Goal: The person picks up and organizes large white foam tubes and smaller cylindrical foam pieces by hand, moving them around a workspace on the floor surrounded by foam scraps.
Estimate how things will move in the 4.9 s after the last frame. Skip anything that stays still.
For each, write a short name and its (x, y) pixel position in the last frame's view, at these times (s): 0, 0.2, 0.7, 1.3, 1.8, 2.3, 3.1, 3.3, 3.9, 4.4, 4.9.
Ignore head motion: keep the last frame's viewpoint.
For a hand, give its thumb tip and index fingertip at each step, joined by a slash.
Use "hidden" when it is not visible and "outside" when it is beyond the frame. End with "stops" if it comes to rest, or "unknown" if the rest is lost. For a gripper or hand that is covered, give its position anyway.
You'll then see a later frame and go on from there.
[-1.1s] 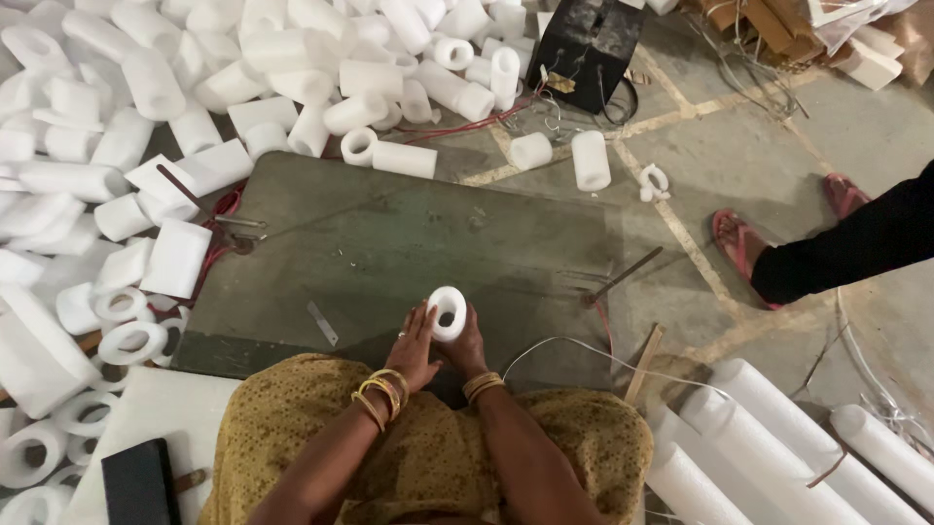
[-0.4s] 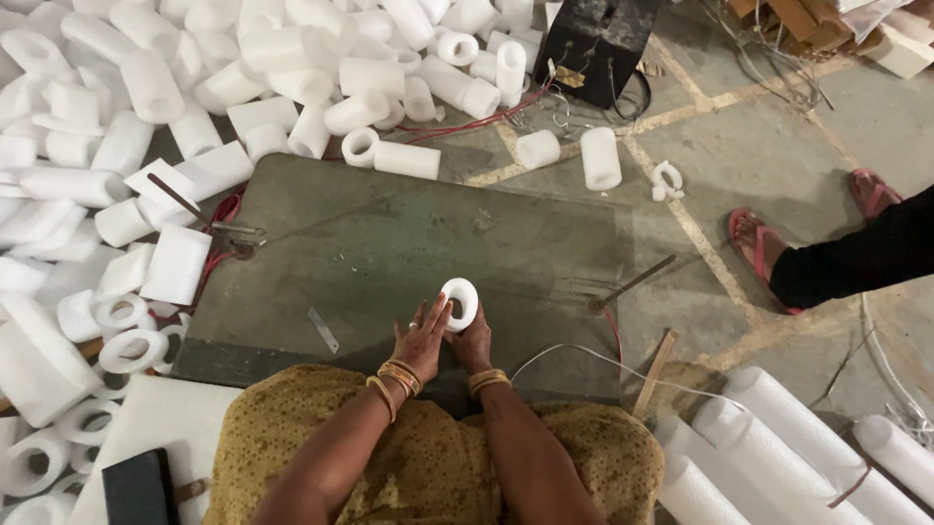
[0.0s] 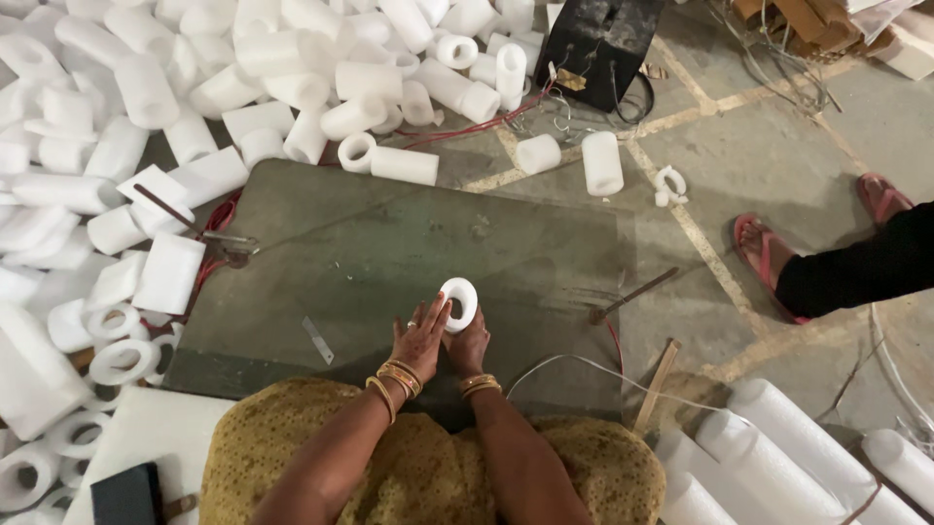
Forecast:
white foam tube: (457, 305) (458, 304) (462, 295) (461, 293) (460, 291) (460, 285) (457, 278) (456, 276) (451, 271) (446, 266) (441, 263)
left hand: (429, 347)/(447, 301) (433, 343)/(449, 299) (444, 333)/(452, 288) (463, 242)/(468, 241) (459, 270)/(466, 260) (458, 264)/(465, 257) (456, 257)/(460, 251) (456, 254)/(459, 249) (450, 249)/(454, 244) (447, 244)/(448, 239) (441, 241)/(444, 235)
right hand: (436, 323)/(468, 298) (439, 317)/(474, 295) (445, 307)/(476, 290) (441, 306)/(474, 289) (437, 304)/(476, 288) (437, 302)/(471, 286) (434, 295)/(471, 276) (432, 294)/(472, 274) (428, 288)/(474, 269) stops

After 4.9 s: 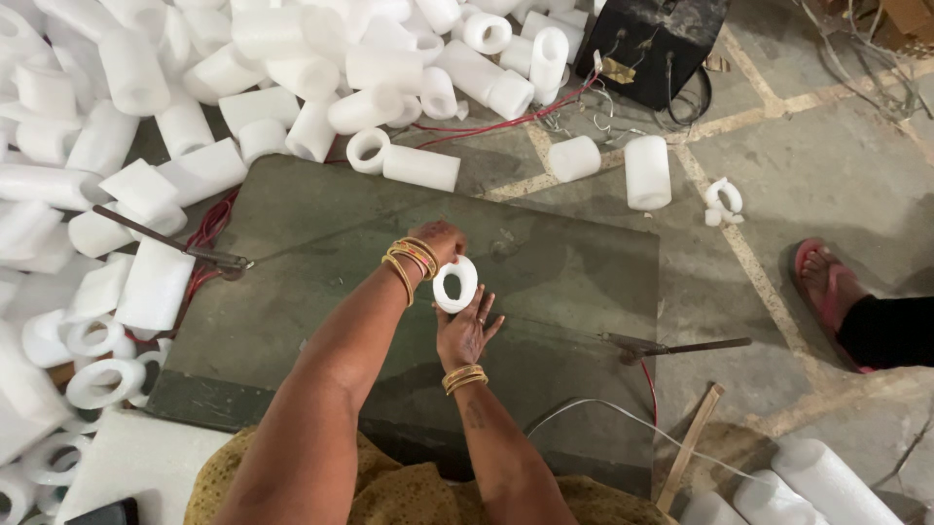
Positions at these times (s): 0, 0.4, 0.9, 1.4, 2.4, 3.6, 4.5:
white foam tube: (454, 284) (450, 281) (445, 277) (439, 274) (438, 276) (388, 418) (427, 369)
left hand: (455, 261)/(458, 255) (449, 258)/(452, 251) (443, 254)/(444, 248) (436, 251)/(437, 244) (429, 251)/(437, 251) (325, 397)/(325, 390) (292, 350)/(293, 334)
right hand: (436, 304)/(482, 287) (436, 305)/(476, 284) (437, 305)/(467, 285) (435, 303)/(464, 284) (432, 305)/(460, 286) (417, 437)/(427, 340) (437, 393)/(458, 319)

